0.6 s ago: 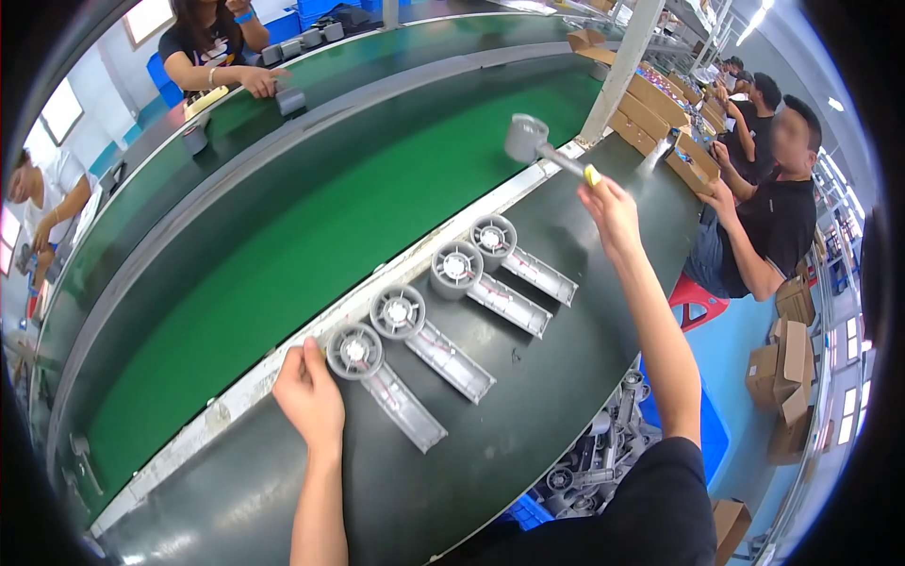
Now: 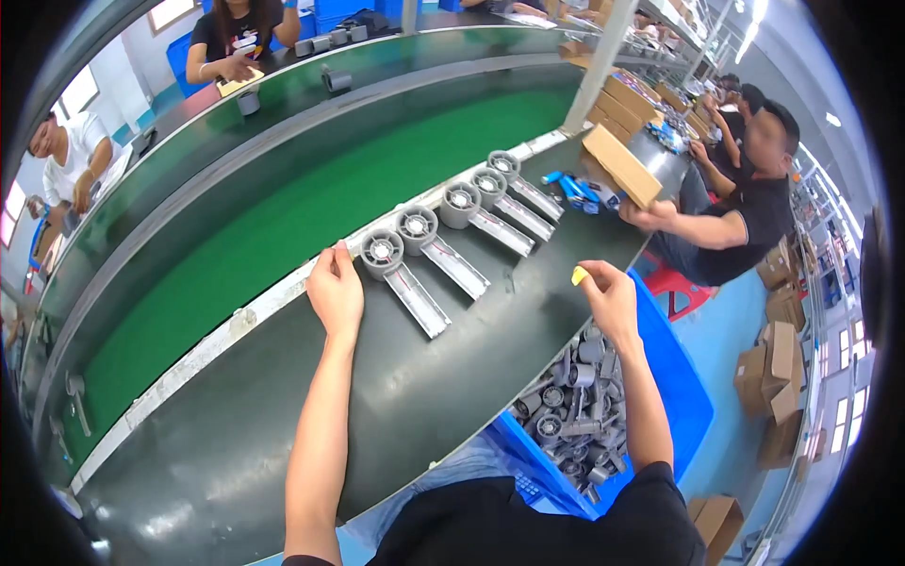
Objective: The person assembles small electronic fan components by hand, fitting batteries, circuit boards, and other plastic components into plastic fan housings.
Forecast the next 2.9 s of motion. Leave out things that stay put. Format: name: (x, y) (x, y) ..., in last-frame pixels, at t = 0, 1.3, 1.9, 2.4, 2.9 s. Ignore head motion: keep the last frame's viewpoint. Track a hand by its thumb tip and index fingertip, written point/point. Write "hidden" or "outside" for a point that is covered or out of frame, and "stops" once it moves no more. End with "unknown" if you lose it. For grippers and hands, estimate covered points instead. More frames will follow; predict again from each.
gray plastic fan housing: (400, 279) (400, 279) (400, 279) (400, 279) (312, 384)
bunch of blue batteries with circuit boards: (580, 191) (584, 236) (402, 402) (411, 409) (411, 409)
left hand: (338, 243)/(342, 265) (289, 336)/(295, 346) (331, 355)/(331, 355) (392, 275)/(356, 244) (308, 357)/(271, 312)
right hand: (586, 272)/(584, 262) (582, 234)/(596, 225) (425, 382)/(418, 360) (503, 328)/(490, 323) (478, 366)/(443, 360)

